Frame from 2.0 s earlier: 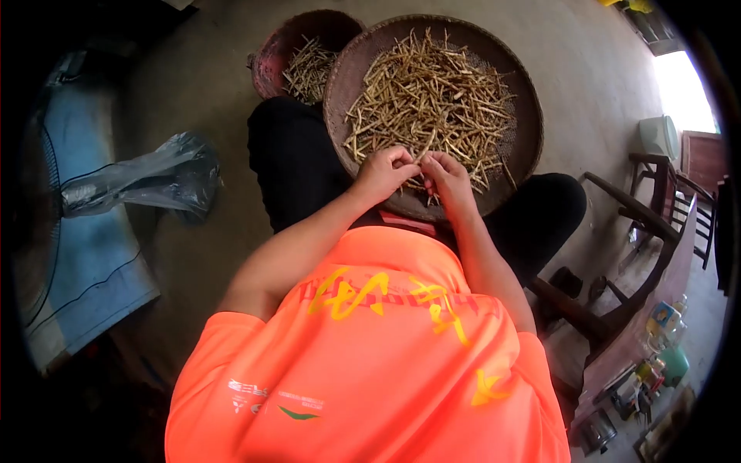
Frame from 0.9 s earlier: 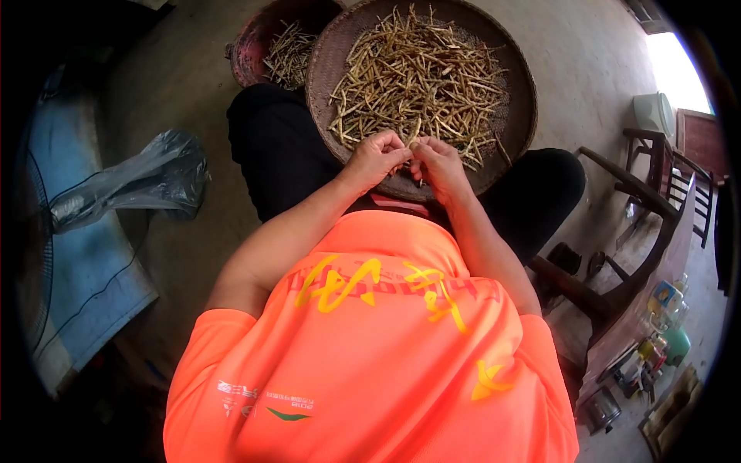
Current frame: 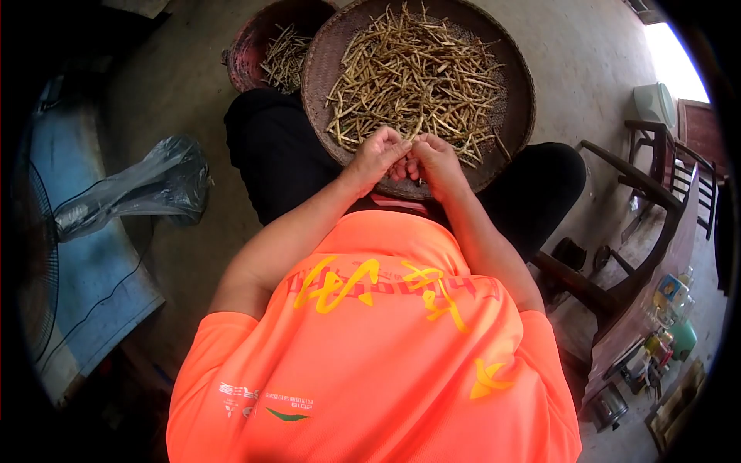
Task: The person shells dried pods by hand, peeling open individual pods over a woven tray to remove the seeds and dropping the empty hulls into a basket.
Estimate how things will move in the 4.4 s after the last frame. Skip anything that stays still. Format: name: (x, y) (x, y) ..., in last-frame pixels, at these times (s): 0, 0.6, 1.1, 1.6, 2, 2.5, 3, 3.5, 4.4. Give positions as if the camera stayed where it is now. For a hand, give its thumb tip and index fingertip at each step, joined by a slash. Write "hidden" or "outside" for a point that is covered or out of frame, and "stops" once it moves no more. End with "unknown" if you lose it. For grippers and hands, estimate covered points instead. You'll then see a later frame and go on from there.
right hand: (411, 142)/(411, 149) (409, 142)/(408, 151) (402, 143)/(402, 152) (412, 137)/(411, 142) (411, 139)/(410, 143) (411, 143)/(411, 144) (422, 136)/(417, 141) (418, 131)/(411, 134) (419, 130)/(416, 129)

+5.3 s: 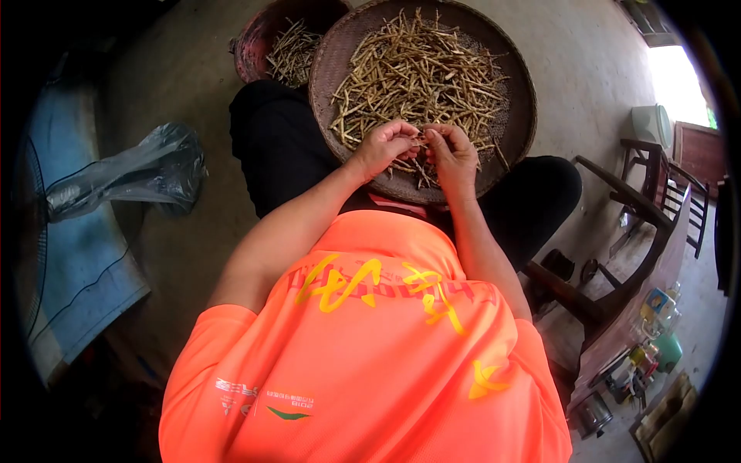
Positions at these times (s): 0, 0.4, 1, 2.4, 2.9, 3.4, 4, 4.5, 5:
dried tan bean pod: (418, 139) (415, 141) (416, 144) (410, 140) (412, 140) (371, 105) (341, 80) (296, 31) hidden
left hand: (408, 140)/(417, 137) (414, 140)/(418, 142) (409, 141)/(413, 142) (408, 142)/(409, 143) (415, 152)/(413, 156) (372, 101)/(380, 100) (344, 78)/(349, 78) (299, 32)/(282, 24) (408, 160)/(408, 156)
right hand: (430, 132)/(429, 132) (422, 137)/(422, 135) (431, 134)/(427, 130) (418, 136)/(412, 130) (420, 138)/(414, 139) (428, 137)/(423, 136) (427, 138)/(421, 136) (420, 152)/(424, 145) (416, 147)/(415, 151)

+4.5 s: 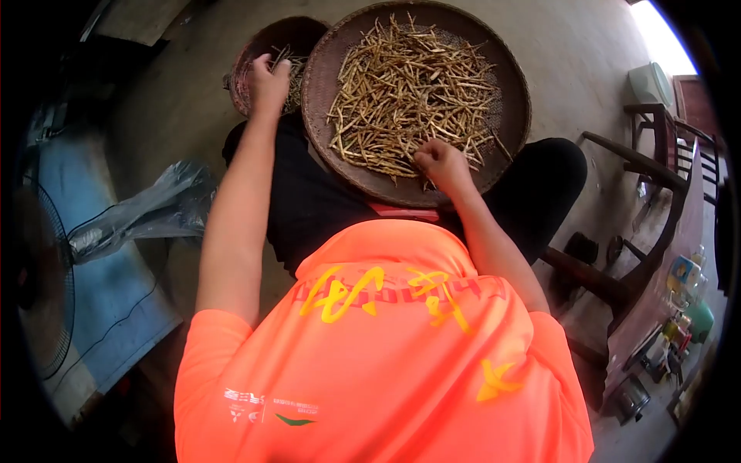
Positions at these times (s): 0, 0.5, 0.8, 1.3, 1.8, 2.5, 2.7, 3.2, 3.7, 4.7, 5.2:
dried tan bean pod: hidden (408, 162) (407, 157) (404, 169) (407, 168) (408, 166) (406, 165) (399, 174) (396, 176) (401, 171) (396, 177)
left hand: (283, 61)/(265, 56) (404, 166)/(405, 162) (410, 161)/(407, 160) (406, 160)/(403, 163) (411, 161)/(407, 166) (411, 160)/(405, 155) (406, 160)/(404, 156) (403, 161)/(402, 159) (396, 159)/(398, 158) (404, 156)/(401, 153) (395, 153)/(397, 157)
right hand: (418, 156)/(421, 148) (411, 152)/(412, 156) (409, 151)/(411, 155) (413, 151)/(410, 154) (414, 152)/(410, 156) (414, 152)/(409, 156) (413, 153)/(409, 160) (410, 161)/(411, 166) stops

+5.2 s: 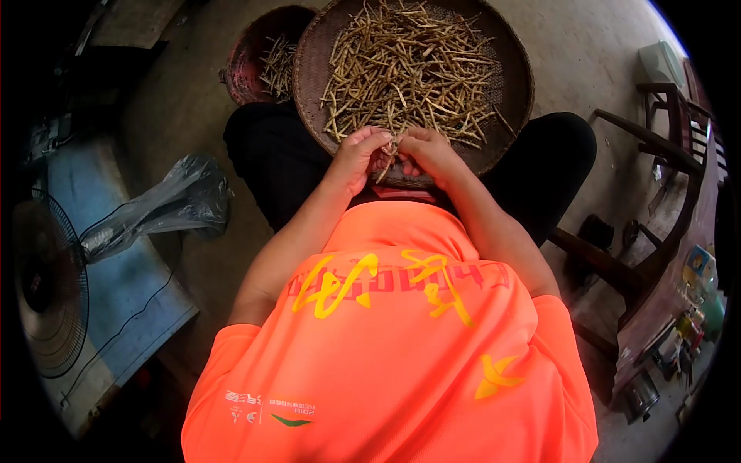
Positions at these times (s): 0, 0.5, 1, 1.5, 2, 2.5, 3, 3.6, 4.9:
dried tan bean pod: (389, 157) (391, 161) (389, 162) (386, 157) (387, 150) (391, 150) (393, 144) (394, 140) (396, 133)
right hand: (399, 141)/(400, 150) (396, 129)/(398, 138) (396, 132)/(396, 137) (396, 136)/(396, 137) (392, 133)/(394, 138) (395, 134)/(402, 141) (401, 135)/(395, 126) (403, 129)/(398, 127) (399, 134)/(401, 130)

